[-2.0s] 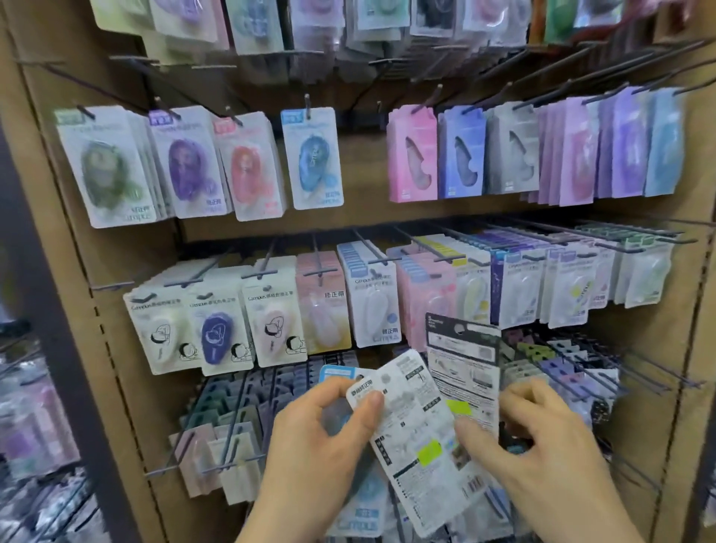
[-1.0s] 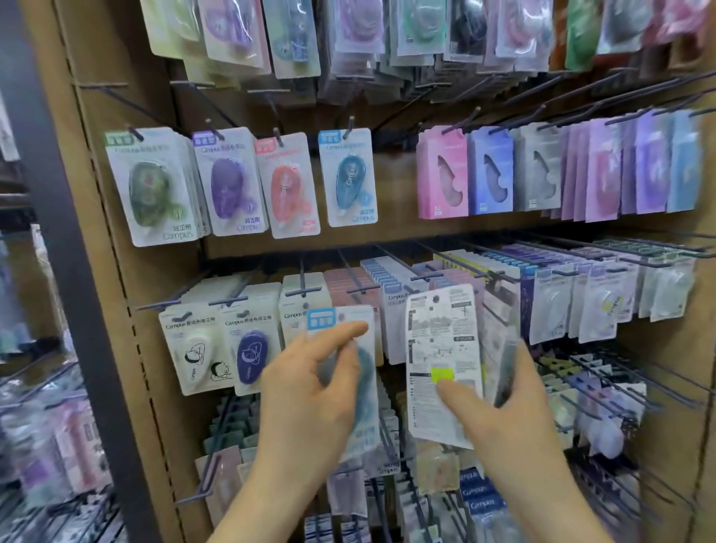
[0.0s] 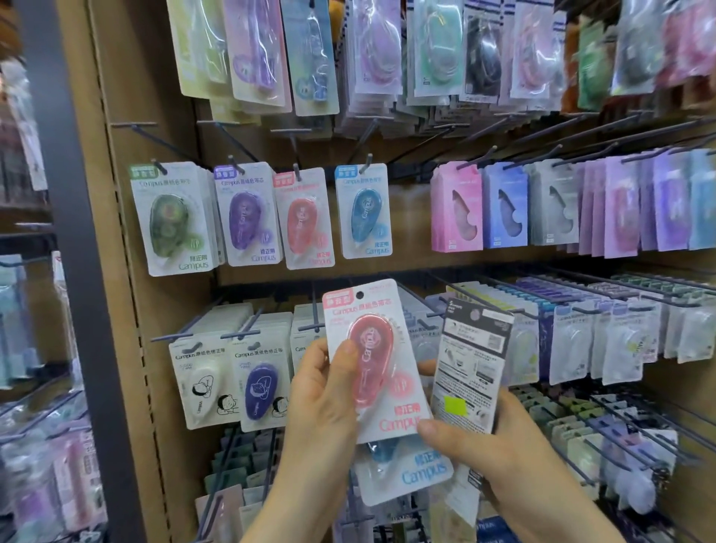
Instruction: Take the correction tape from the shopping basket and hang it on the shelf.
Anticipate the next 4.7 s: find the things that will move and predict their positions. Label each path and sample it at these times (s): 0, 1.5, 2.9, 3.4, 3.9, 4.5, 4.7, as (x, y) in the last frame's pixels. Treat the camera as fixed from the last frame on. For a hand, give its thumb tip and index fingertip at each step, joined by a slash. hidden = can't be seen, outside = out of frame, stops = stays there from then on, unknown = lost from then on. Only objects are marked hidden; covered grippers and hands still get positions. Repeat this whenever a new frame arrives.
pink Campus correction tape pack: (375, 360) (303, 223) (296, 219) stops
blue Campus correction tape pack: (394, 448) (374, 273) (378, 199) (370, 210) (361, 209) (369, 205) (376, 208)
long light-blue correction tape pack: (468, 386) (430, 272) (435, 269) (438, 257) (441, 252) (490, 265) (522, 265)
left hand: (361, 338)/(370, 336) (302, 240)/(286, 202) (382, 184)/(349, 145) (371, 198)/(339, 157) (369, 226)/(362, 172) (390, 209)/(368, 167) (492, 235)/(483, 233)
right hand: (420, 440)/(410, 370) (391, 303)/(399, 264) (401, 276)/(404, 246) (434, 221)/(413, 226) (415, 255)/(441, 213) (482, 263)/(497, 234) (521, 256)/(517, 224)

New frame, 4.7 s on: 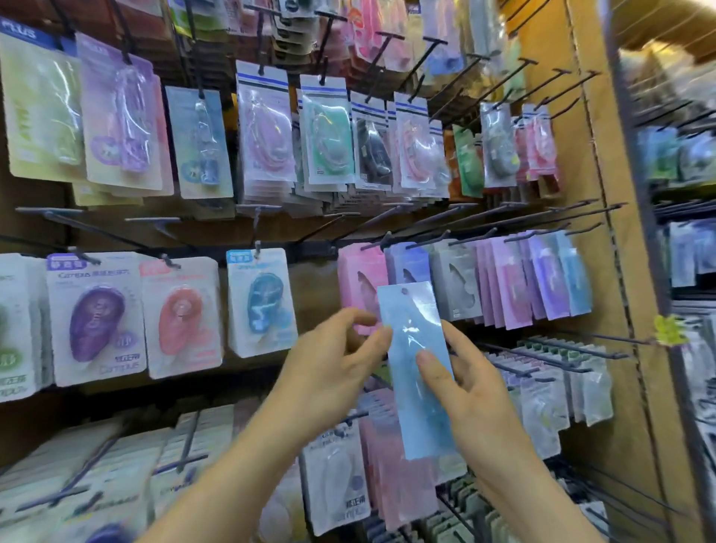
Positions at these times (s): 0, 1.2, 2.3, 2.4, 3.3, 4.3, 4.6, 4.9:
long light-blue correction tape pack: (418, 369) (580, 270) (551, 278) (548, 276) (558, 283) stops
left hand: (392, 327)/(385, 323) (603, 261)/(608, 224) (570, 263)/(570, 223) (567, 265)/(572, 226) (574, 326)/(577, 316) outside unknown
right hand: (421, 352)/(415, 314) (603, 281)/(618, 243) (597, 278)/(602, 238) (587, 277)/(592, 242) (643, 299)/(630, 294) outside outside outside

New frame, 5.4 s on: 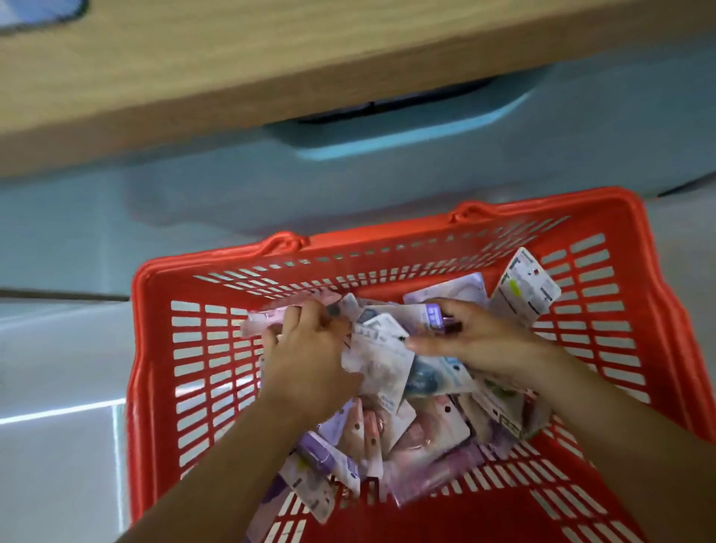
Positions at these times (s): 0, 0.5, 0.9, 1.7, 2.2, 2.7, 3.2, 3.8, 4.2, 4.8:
gray-white Campus correction tape pack: (378, 367) (382, 447) (290, 475) hidden hidden hidden hidden hidden hidden hidden
blue Campus correction tape pack: (378, 329) (402, 415) (322, 411) hidden hidden hidden hidden hidden hidden hidden
purple Campus correction tape pack: (405, 320) (394, 370) (386, 343) hidden hidden hidden hidden hidden hidden hidden
lavender correction tape pack: (447, 293) (447, 293) (427, 316) hidden hidden hidden hidden hidden hidden hidden
left hand: (368, 363)/(352, 309) (386, 447)/(396, 397) (336, 461)/(325, 425) unknown
right hand: (405, 347)/(406, 327) (404, 362)/(387, 317) (378, 352)/(388, 330) unknown

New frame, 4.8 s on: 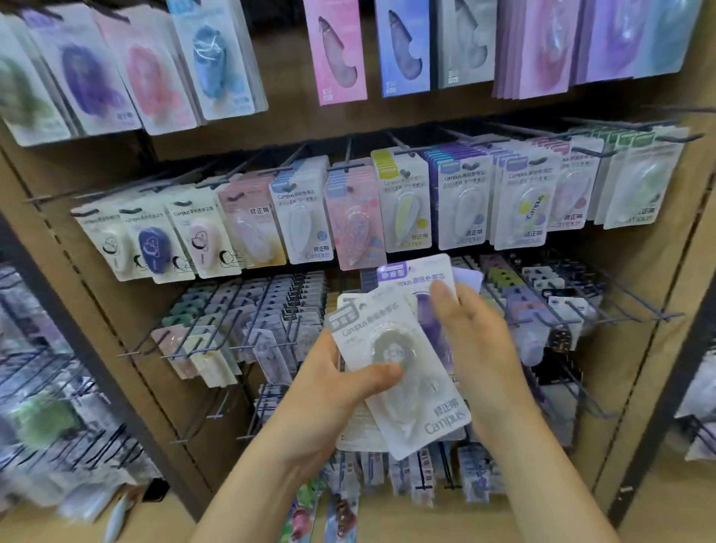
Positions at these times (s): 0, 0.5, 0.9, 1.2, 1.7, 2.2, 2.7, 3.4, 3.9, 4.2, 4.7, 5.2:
gray-white Campus correction tape pack: (399, 369) (306, 304) (221, 240) (157, 146) (127, 136) (118, 78) (241, 29) (265, 47) (276, 50) (276, 46) (240, 16) (240, 16)
blue Campus correction tape pack: (360, 420) (323, 375) (247, 318) (206, 237) (186, 166) (249, 124) (334, 92) (322, 98) (329, 99) (326, 98) (272, 71) (267, 82)
purple Campus correction tape pack: (431, 313) (373, 299) (268, 228) (248, 140) (201, 209) (288, 123) (375, 38) (369, 31) (378, 33) (375, 37) (321, 93) (342, 97)
lavender correction tape pack: (467, 293) (369, 364) (256, 303) (237, 219) (267, 192) (293, 169) (316, 149) hidden hidden hidden hidden (327, 155)
left hand: (408, 376)/(392, 326) (298, 283)/(282, 254) (218, 220)/(235, 220) (158, 128)/(177, 118) (125, 116)/(144, 108) (118, 44)/(115, 8) (241, 1)/outside (278, 62)/outside (284, 63)/(262, 36) (279, 58)/(257, 28) (288, 84)/(288, 72) (226, 78)/(226, 29)
right hand: (425, 285)/(413, 273) (363, 275)/(347, 263) (222, 234)/(261, 206) (225, 119)/(210, 107) (172, 106)/(155, 119) (256, 62)/(245, 89) (350, 28)/(328, 64) (338, 42)/(317, 74) (349, 41)/(326, 68) (345, 42)/(322, 69) (303, 29)/(291, 49) (321, 85)/(309, 73)

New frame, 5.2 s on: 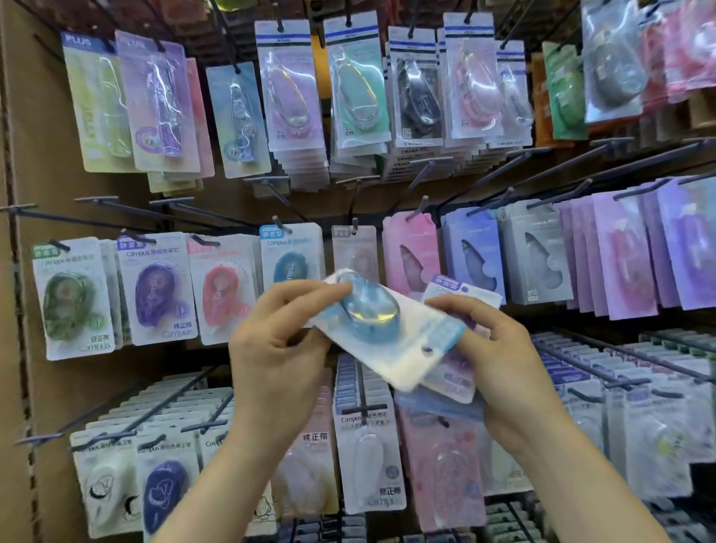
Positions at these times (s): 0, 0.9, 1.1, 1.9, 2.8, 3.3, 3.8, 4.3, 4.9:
blue Campus correction tape pack: (383, 325) (360, 391) (330, 380) (278, 321) (271, 272) (288, 275) (293, 276) (299, 273) (287, 267)
purple Campus correction tape pack: (459, 336) (397, 315) (392, 314) (365, 307) (361, 316) (363, 323) (377, 330) (385, 328) (334, 331)
lavender correction tape pack: (442, 401) (357, 327) (348, 311) (346, 375) (341, 388) (348, 401) (368, 405) (377, 406) (390, 371)
left hand: (331, 315)/(350, 279) (341, 401)/(353, 330) (316, 392)/(315, 331) (274, 342)/(253, 296) (275, 283)/(239, 265) (297, 280)/(260, 267) (298, 285)/(276, 239) (319, 274)/(288, 245) (333, 322)/(312, 293)
right hand: (428, 319)/(421, 311) (383, 400)/(370, 347) (367, 352)/(360, 314) (335, 303)/(339, 280) (327, 328)/(327, 296) (334, 340)/(382, 234) (347, 348)/(400, 249) (352, 347)/(416, 242) (369, 365)/(412, 240)

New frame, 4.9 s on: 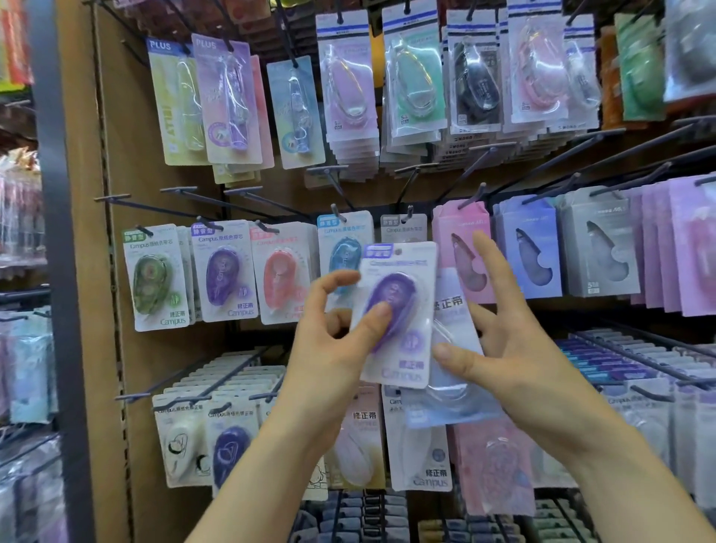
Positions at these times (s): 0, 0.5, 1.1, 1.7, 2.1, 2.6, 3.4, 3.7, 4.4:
purple Campus correction tape pack: (394, 313) (321, 312) (239, 322) (303, 321) (204, 324) (195, 272) (202, 269) (213, 269) (232, 266)
lavender correction tape pack: (450, 353) (409, 320) (292, 366) (209, 362) (132, 333) (82, 340) (112, 339) (140, 335) (143, 328)
left hand: (394, 305)/(372, 277) (364, 315)/(368, 289) (287, 339)/(296, 325) (212, 346)/(237, 322) (193, 339)/(197, 323) (116, 336)/(113, 302) (107, 338)/(132, 269) (136, 335)/(156, 272) (147, 325)/(148, 271)
right hand: (428, 347)/(474, 227) (417, 338)/(410, 305) (290, 362)/(267, 344) (297, 343)/(340, 273) (216, 343)/(236, 286) (191, 261)/(212, 210) (189, 247)/(209, 220) (208, 258)/(215, 223) (225, 283)/(235, 235)

